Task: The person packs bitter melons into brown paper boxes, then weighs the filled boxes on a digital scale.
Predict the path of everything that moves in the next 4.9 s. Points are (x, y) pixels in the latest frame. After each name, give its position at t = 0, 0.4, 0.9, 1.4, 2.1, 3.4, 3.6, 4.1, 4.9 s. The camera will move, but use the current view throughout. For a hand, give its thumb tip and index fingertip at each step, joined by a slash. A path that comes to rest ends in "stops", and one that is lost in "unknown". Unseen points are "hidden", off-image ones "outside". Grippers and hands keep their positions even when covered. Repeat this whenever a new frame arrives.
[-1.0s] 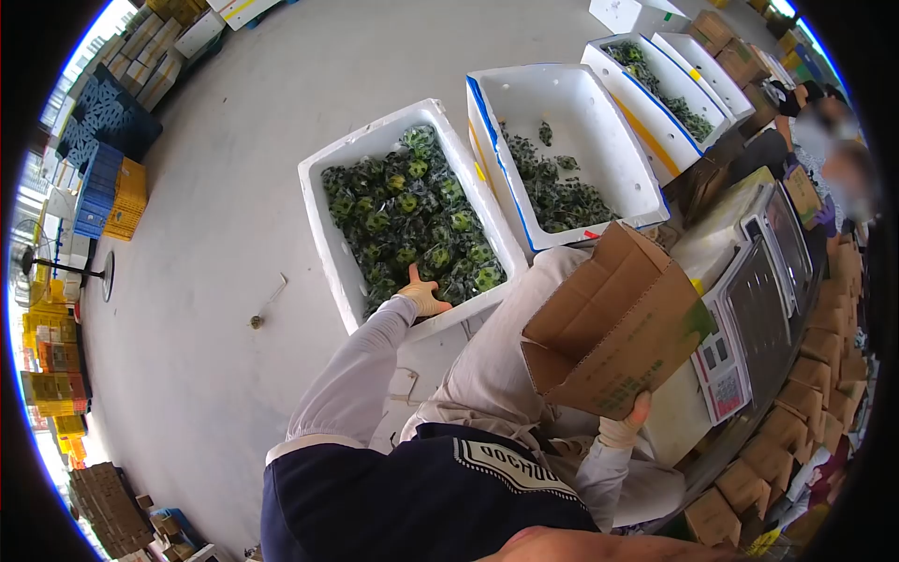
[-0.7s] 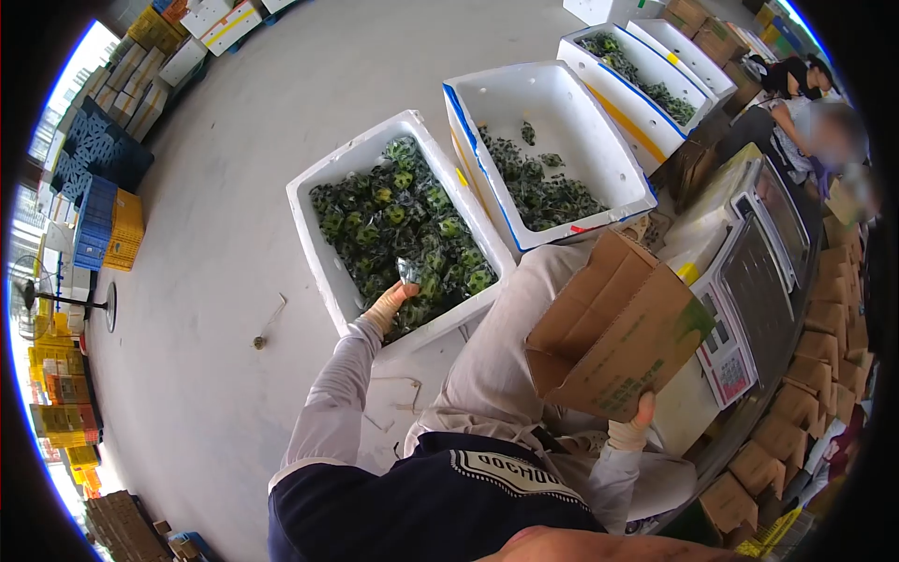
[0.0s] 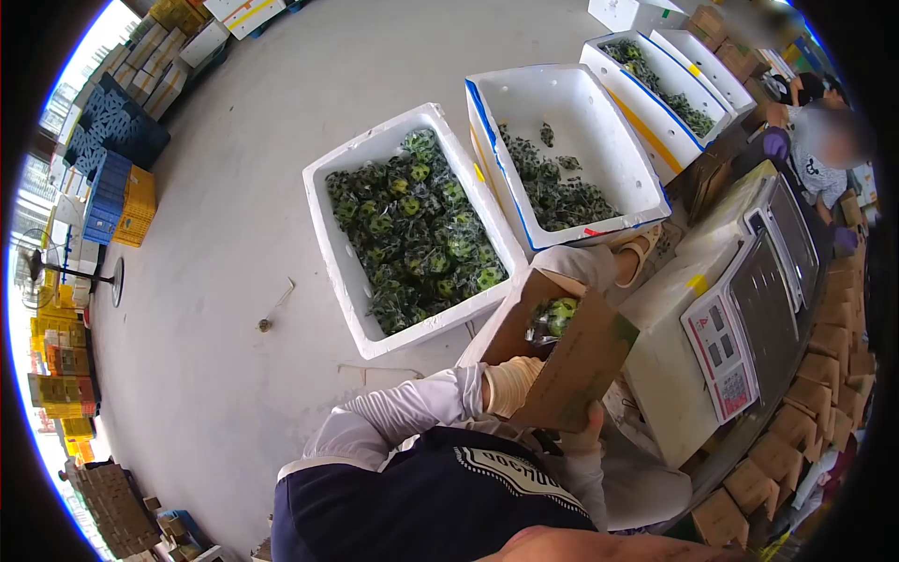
brown cardboard box: (565, 351) (572, 357) (581, 364) (615, 362) (683, 390) (711, 424) (699, 408) (796, 339) (797, 337)
plastic-wrapped green bitter melon: (553, 320) (568, 378) (577, 387) (614, 393) hidden (710, 427) (700, 407) (801, 338) (799, 334)
left hand: (538, 380)/(551, 349) (403, 296)/(394, 266) (416, 271)/(413, 270) (618, 381)/(665, 368) (674, 406)/(695, 387) (688, 381)/(692, 371) (669, 363)/(672, 349) (779, 294)/(764, 295) (442, 223)/(422, 211)
right hand: (598, 402)/(577, 373) (613, 400)/(595, 374) (621, 406)/(604, 381) (648, 396)/(621, 369) (687, 446)/(672, 426) (690, 478)/(702, 473) (693, 452)/(702, 450) (789, 388)/(799, 376) (782, 381)/(801, 355)

